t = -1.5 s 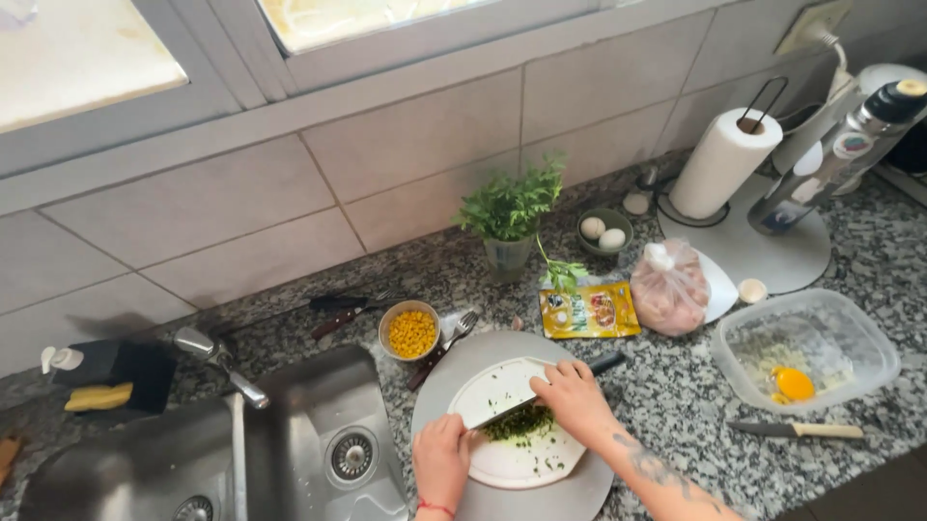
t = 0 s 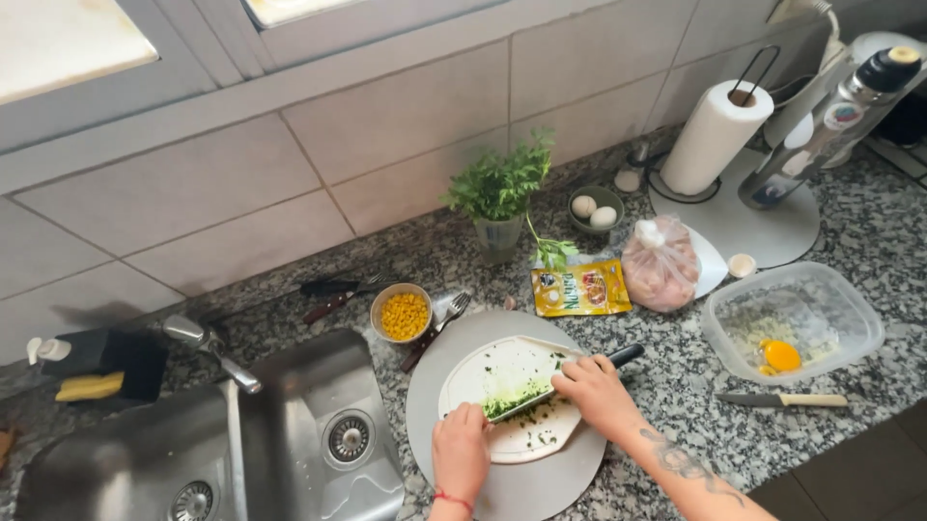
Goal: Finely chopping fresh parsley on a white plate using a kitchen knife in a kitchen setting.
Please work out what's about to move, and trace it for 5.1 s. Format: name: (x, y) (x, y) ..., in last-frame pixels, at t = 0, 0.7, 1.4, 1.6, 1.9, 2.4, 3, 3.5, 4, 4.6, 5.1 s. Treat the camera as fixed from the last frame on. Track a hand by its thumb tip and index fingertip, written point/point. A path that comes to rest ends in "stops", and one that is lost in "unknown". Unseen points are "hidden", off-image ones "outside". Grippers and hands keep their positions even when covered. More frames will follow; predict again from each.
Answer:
large black-handled kitchen knife: (562, 388) (554, 383) (556, 378) (555, 375) (548, 372) (577, 396) (559, 383) (555, 378) (550, 371) (541, 368) (577, 352)
left hand: (489, 427)/(483, 429) (475, 427)/(472, 435) (477, 418)/(468, 425) (473, 416)/(467, 422) (469, 418)/(463, 424) (509, 450)/(504, 455) (479, 414)/(474, 421) (471, 423)/(466, 428) (468, 418)/(464, 424) (468, 417)/(461, 423) (460, 386)/(461, 362)
right hand: (569, 388)/(568, 394) (567, 377)/(554, 384) (558, 375)/(554, 382) (585, 379)/(553, 382) (565, 373)/(546, 380) (603, 389)/(582, 402) (566, 387)/(568, 386) (588, 377)/(558, 385) (573, 368)/(553, 375) (564, 365)/(551, 373) (593, 352)/(587, 358)

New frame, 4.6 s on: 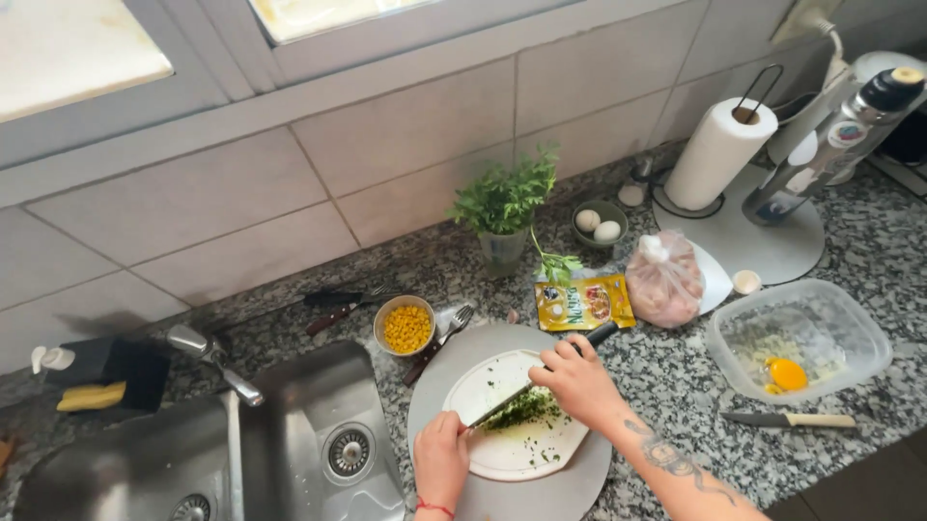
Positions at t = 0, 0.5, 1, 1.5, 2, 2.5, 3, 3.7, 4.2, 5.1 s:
large black-handled kitchen knife: (539, 381) (575, 364) (580, 371) (577, 403) (556, 394) (559, 396) (552, 391) (553, 381) (558, 385) (571, 406)
left hand: (465, 431)/(459, 436) (457, 399)/(458, 374) (497, 424)/(497, 402) (466, 455)/(461, 449) (490, 446)/(483, 425) (470, 427)/(468, 434) (471, 423)/(469, 426) (473, 424)/(470, 431) (475, 419)/(473, 426) (493, 448)/(489, 449)
right hand: (562, 377)/(548, 386) (591, 365)/(585, 371) (585, 376)/(582, 381) (595, 393)/(585, 399) (573, 391)/(569, 396) (586, 392)/(561, 402) (579, 385)/(559, 395) (589, 377)/(554, 387) (569, 386)/(565, 393) (594, 404)/(575, 414)

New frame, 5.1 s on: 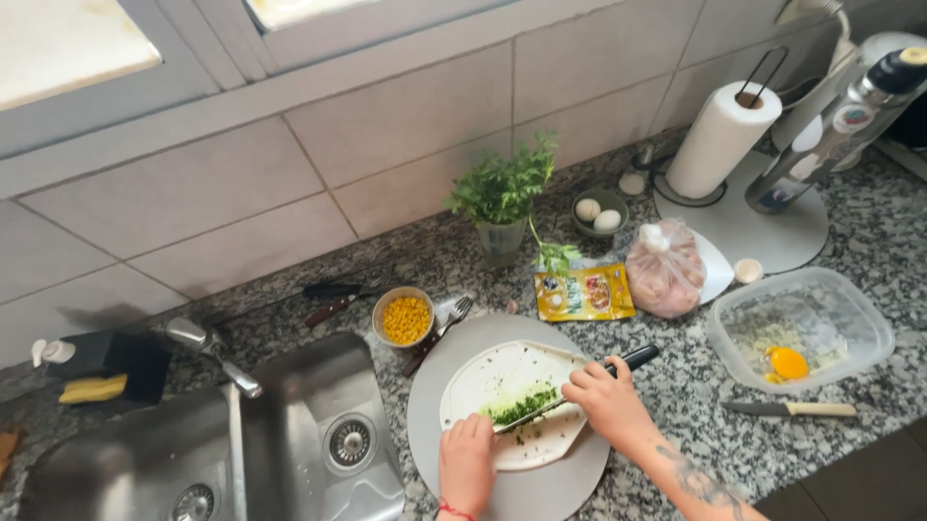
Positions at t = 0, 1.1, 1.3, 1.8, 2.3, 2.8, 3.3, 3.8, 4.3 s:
large black-handled kitchen knife: (572, 395) (567, 380) (567, 379) (562, 370) (560, 371) (581, 402) (567, 390) (559, 382) (551, 381)
left hand: (494, 437)/(490, 438) (484, 415)/(481, 418) (482, 413)/(480, 419) (481, 415)/(476, 420) (479, 414)/(474, 418) (519, 463)/(514, 468) (481, 426)/(477, 432) (473, 421)/(467, 425) (470, 415)/(460, 417)
right hand: (595, 393)/(576, 403) (579, 382)/(570, 382) (567, 385)/(569, 382) (588, 371)/(559, 373) (578, 365)/(553, 374) (599, 395)/(587, 406) (589, 393)/(581, 381) (573, 384)/(575, 377) (564, 386)/(566, 373)

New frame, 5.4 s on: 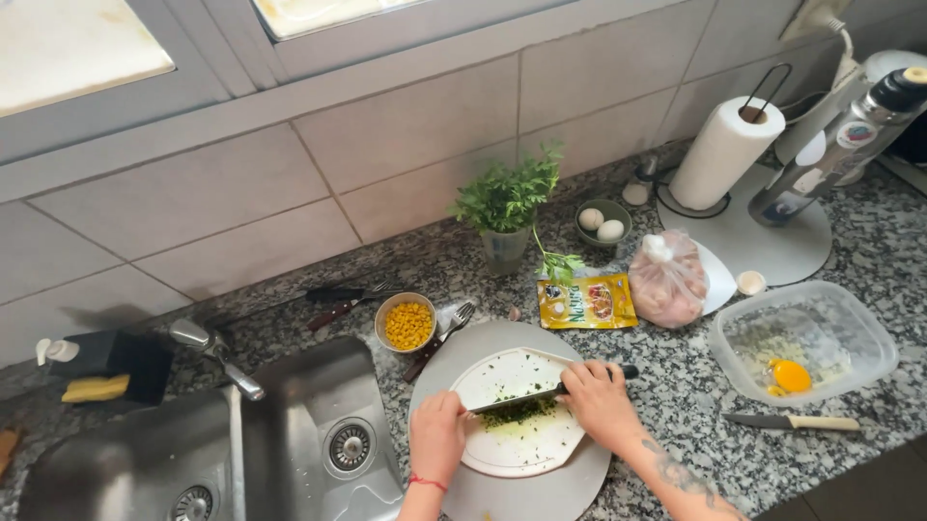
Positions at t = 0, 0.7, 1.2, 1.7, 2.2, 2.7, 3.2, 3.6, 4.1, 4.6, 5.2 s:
large black-handled kitchen knife: (552, 392) (560, 399) (559, 394) (573, 376) (559, 397) (557, 397) (554, 392) (555, 392) (555, 393) (551, 378) (562, 393)
left hand: (455, 416)/(457, 420) (472, 426)/(467, 432) (474, 421)/(467, 426) (489, 388)/(478, 391) (467, 412)/(461, 416) (467, 429)/(463, 436) (459, 425)/(457, 431) (468, 418)/(462, 421) (467, 420)/(463, 424) (463, 417)/(459, 424) (471, 426)/(468, 432)
right hand: (561, 399)/(568, 386) (579, 399)/(577, 394) (569, 397)/(572, 388) (583, 385)/(588, 368) (570, 406)/(575, 392) (565, 404)/(571, 392) (561, 395)/(571, 389) (564, 399)/(572, 388) (565, 397)/(573, 389) (559, 381)/(564, 373) (571, 398)/(577, 389)

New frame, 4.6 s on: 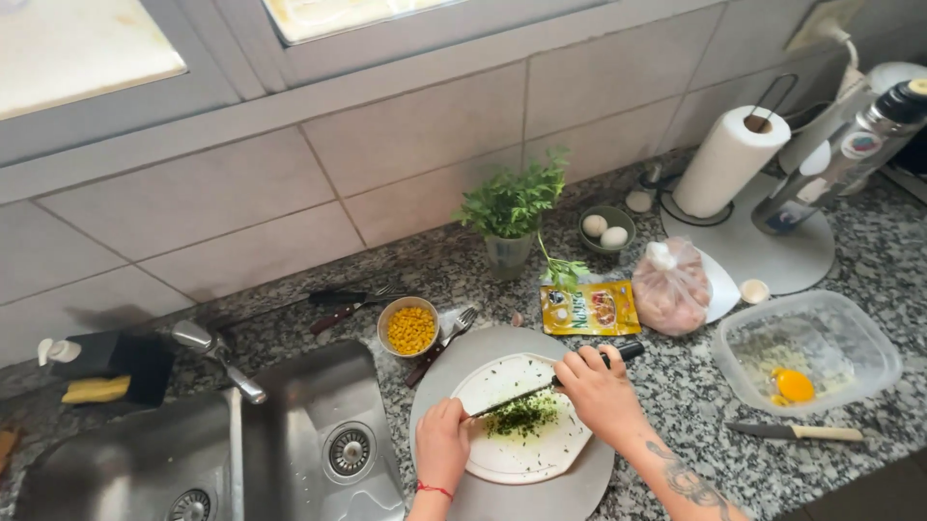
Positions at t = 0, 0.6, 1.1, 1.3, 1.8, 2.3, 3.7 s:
large black-handled kitchen knife: (553, 384) (564, 398) (569, 403) (561, 400) (556, 395) (551, 385) (564, 394)
left hand: (464, 421)/(460, 428) (472, 431)/(469, 437) (480, 435)/(472, 437) (476, 431)/(471, 431) (462, 429)/(460, 433) (458, 420)/(456, 423) (478, 427)/(470, 435)
right hand: (562, 386)/(566, 378) (574, 403)/(580, 395) (581, 402)/(582, 400) (570, 403)/(574, 394) (562, 401)/(566, 391) (558, 386)/(562, 380) (572, 399)/(575, 388)

